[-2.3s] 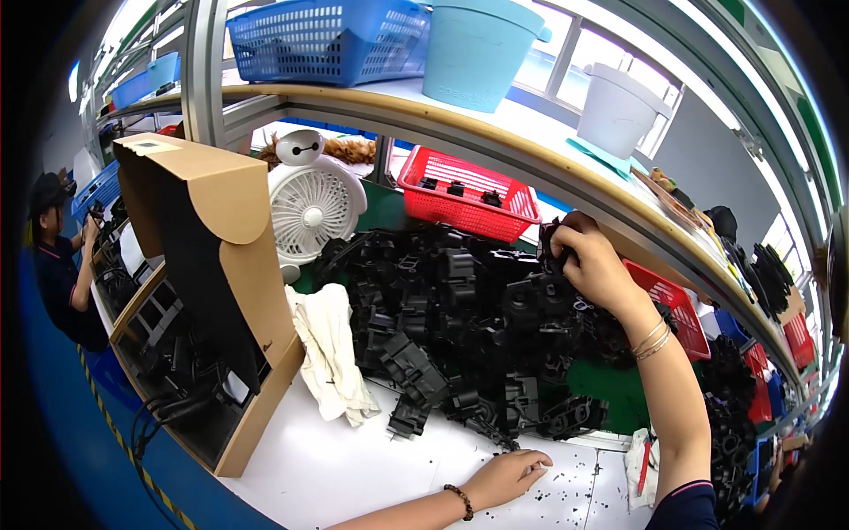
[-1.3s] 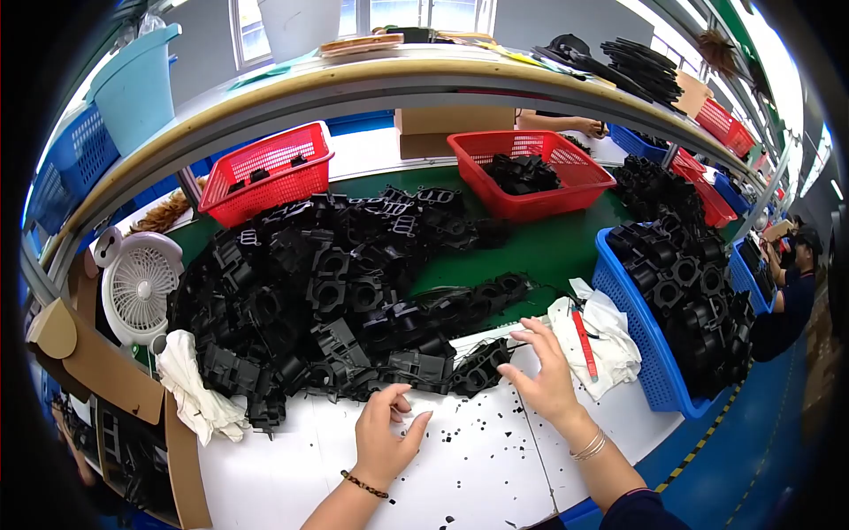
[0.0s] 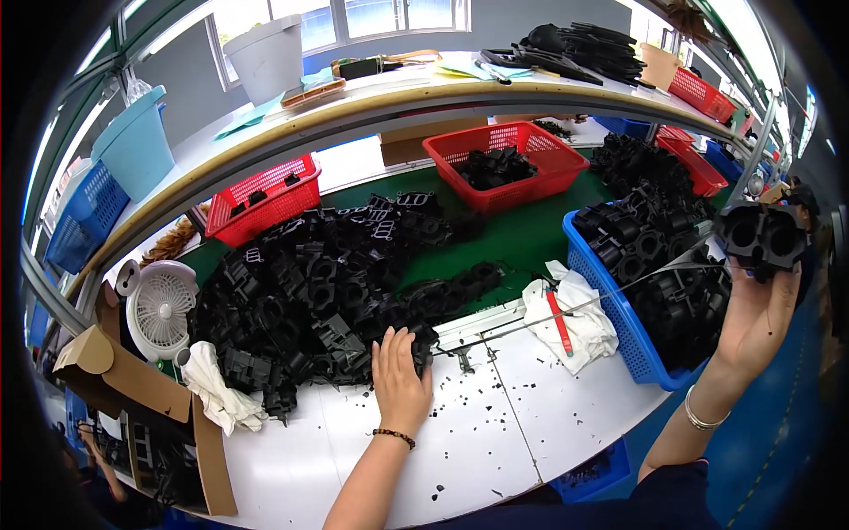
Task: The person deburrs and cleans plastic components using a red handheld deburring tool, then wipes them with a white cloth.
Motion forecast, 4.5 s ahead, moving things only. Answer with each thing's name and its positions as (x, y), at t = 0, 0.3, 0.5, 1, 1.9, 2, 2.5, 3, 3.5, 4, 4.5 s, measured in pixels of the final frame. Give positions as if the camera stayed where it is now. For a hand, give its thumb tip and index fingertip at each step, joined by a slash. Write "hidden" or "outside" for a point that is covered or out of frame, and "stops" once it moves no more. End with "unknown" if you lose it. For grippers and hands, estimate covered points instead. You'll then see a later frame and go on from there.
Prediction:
black plastic housing with round openings: (761, 238) hidden (614, 375) (469, 412) stops
black plastic housing with round openings: (419, 347) (418, 349) (415, 349) (406, 361) (397, 406) (396, 407) (418, 430) (423, 420) (420, 412) (419, 416) (388, 398)
left hand: (426, 364)/(413, 336) (423, 364)/(409, 334) (418, 378)/(409, 347) (398, 402)/(380, 374) (378, 403)/(416, 395) (378, 404)/(420, 397) (418, 430)/(433, 415) (440, 432)/(419, 404) (423, 425)/(414, 404) (425, 436)/(401, 397) (365, 409)/(362, 390)

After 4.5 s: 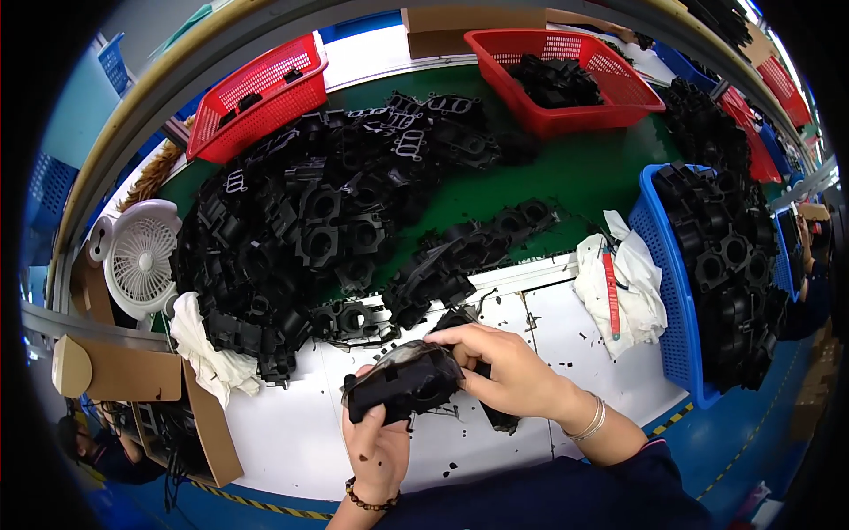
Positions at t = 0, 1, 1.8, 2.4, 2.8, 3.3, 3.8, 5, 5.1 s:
black plastic housing with round openings: (499, 408) (499, 408) (499, 408) (499, 408) (499, 408) (499, 408) (499, 408) (439, 297) (419, 245)
black plastic housing with round openings: (402, 383) (435, 410) (488, 360) (452, 355) (451, 366) (406, 394) (415, 403) (403, 411) (416, 404)
black plastic piece with stringy flash: (454, 322) (529, 285) (548, 270) stops
left hand: (375, 401)/(370, 366) (450, 428)/(440, 386) (501, 391)/(467, 332) (411, 363)/(439, 347) (429, 373)/(430, 344) (357, 372)/(402, 369) (374, 374)/(421, 377) (387, 396)/(437, 410) (390, 388)/(451, 395)
right hand: (462, 374)/(430, 341) (535, 230)/(542, 225) (520, 348)/(519, 343) (473, 386)/(481, 359) (478, 375)/(489, 368) (566, 288)/(570, 271) (487, 330)/(501, 330) (435, 327)/(453, 252) (407, 296)/(442, 209)

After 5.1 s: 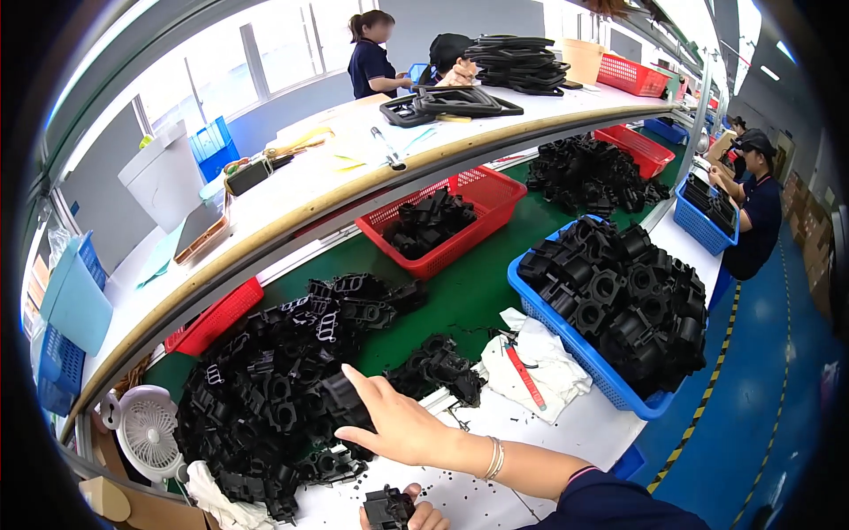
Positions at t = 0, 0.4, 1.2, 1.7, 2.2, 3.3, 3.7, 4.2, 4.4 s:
black plastic housing with round openings: (389, 509) (394, 504) (419, 501) (417, 490) (429, 477) (445, 483) (428, 489) stops
red deburring tool: (524, 375) (524, 375) (524, 375) (524, 375) (517, 371) (502, 417) (486, 468) (476, 467) (484, 472)
left hand: (364, 501)/(411, 496) (360, 506)/(408, 483) (409, 512)/(418, 480) (425, 509)/(433, 486) (413, 488)/(436, 475) (407, 480)/(433, 467) (404, 484)/(432, 466) (435, 492)/(422, 465) (433, 494)/(430, 467)
right hand: (346, 436)/(353, 373) (461, 453)/(470, 452) (491, 408)/(497, 396) (476, 429)/(477, 419) (495, 417)/(495, 401) (491, 423)/(479, 414) (482, 470)/(481, 474) (459, 481)/(446, 470) (462, 488)/(453, 475)

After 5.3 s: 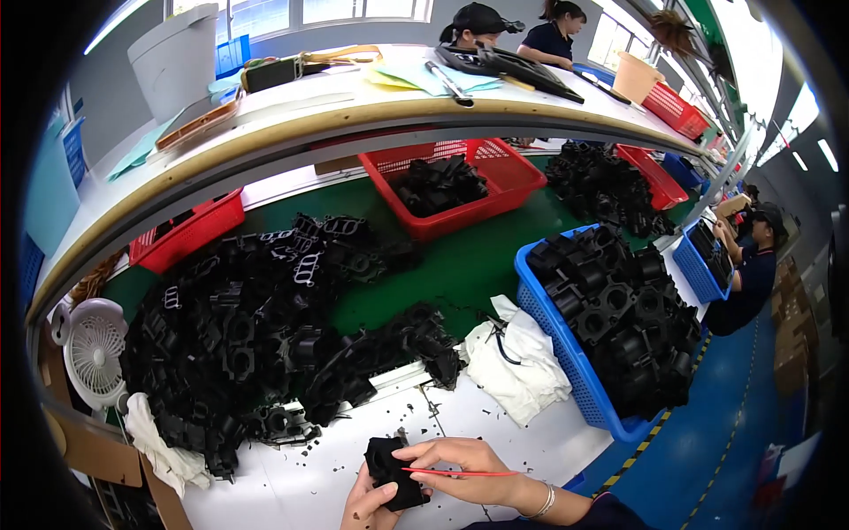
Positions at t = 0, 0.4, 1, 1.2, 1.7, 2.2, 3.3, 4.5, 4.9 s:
black plastic housing with round openings: (394, 472) (394, 466) (396, 474) (395, 476) (399, 477) (399, 474) (393, 481) (373, 475) (365, 478)
red deburring tool: (460, 473) (486, 463) (482, 474) (480, 480) (478, 484) (479, 493) (469, 485) (485, 475) (480, 476)
left hand: (390, 484)/(397, 450) (399, 476)/(392, 445) (396, 483)/(398, 451) (395, 486)/(397, 453) (401, 488)/(400, 454) (407, 485)/(386, 450) (401, 486)/(373, 453) (376, 476)/(361, 455) (380, 484)/(336, 453)
right hand: (416, 481)/(415, 473) (440, 467)/(421, 453) (429, 477)/(417, 460) (426, 487)/(419, 474) (421, 494)/(417, 483) (416, 481)/(415, 471) (414, 484)/(414, 475) (435, 480)/(433, 474) (424, 479)/(425, 477)

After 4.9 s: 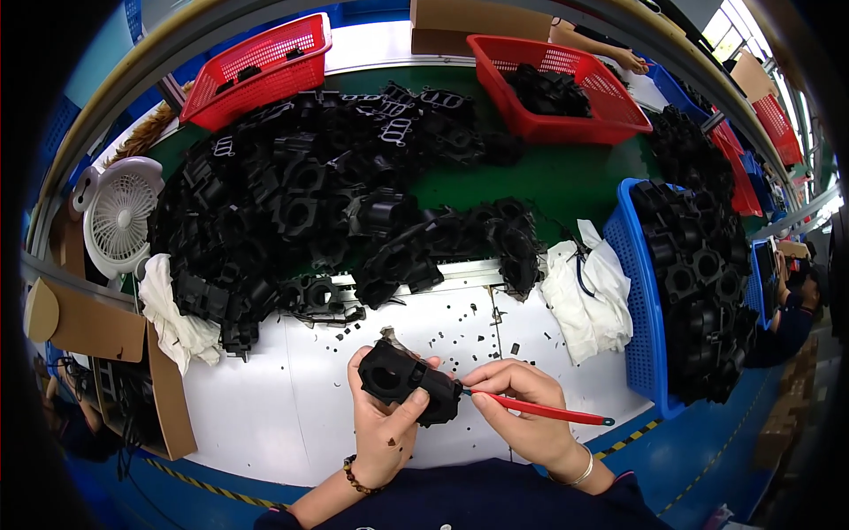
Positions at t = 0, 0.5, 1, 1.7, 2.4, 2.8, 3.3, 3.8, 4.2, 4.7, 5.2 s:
black plastic housing with round openings: (409, 382) (420, 385) (422, 382) (410, 381) (403, 377) (423, 386) (422, 373) (424, 373) (423, 375) (430, 380) (411, 379)
red deburring tool: (539, 408) (525, 377) (533, 419) (511, 453) (492, 444) (559, 363) (531, 408) (533, 408) (534, 408) (522, 422) (561, 364)
left hand: (425, 392)/(382, 347) (422, 390)/(414, 352) (426, 388)/(422, 356) (428, 385)/(404, 361) (427, 385)/(390, 357) (426, 394)/(418, 361) (418, 391)/(418, 346) (422, 391)/(419, 345) (423, 391)/(419, 346) (430, 400)/(430, 354) (415, 395)/(406, 350)
right hand: (477, 398)/(479, 395) (488, 400)/(485, 401) (468, 425)/(467, 411) (452, 412)/(457, 398) (453, 395)/(460, 383) (516, 331)/(526, 324) (464, 415)/(463, 405) (466, 416)/(465, 406) (466, 417)/(465, 407) (476, 378)/(486, 368) (528, 330)/(528, 321)

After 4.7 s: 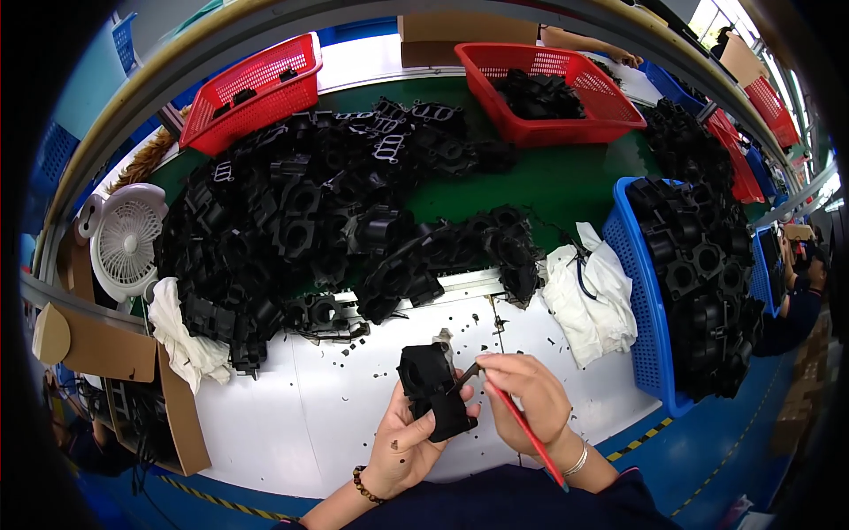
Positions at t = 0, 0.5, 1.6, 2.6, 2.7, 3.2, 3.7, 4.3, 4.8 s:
black plastic housing with round openings: (435, 391) (417, 391) (406, 387) (429, 404) (429, 402) (424, 404) (413, 397) stops
red deburring tool: (525, 429) (565, 370) (530, 423) (528, 426) (525, 428) (518, 426) (509, 417) (510, 393) (506, 427)
left hand: (436, 411)/(435, 365) (421, 406)/(412, 362) (417, 395)/(395, 366) (423, 420)/(420, 368) (427, 422)/(421, 367) (436, 407)/(404, 365) (411, 391)/(395, 377) (420, 397)/(390, 373) (404, 379)/(402, 352)
right hand: (479, 387)/(488, 378) (531, 337)/(530, 329) (465, 407)/(472, 409) (469, 404)/(470, 398) (459, 407)/(457, 401) (447, 409)/(445, 403) (436, 402)/(433, 397) (434, 392)/(438, 395) (445, 392)/(452, 393)

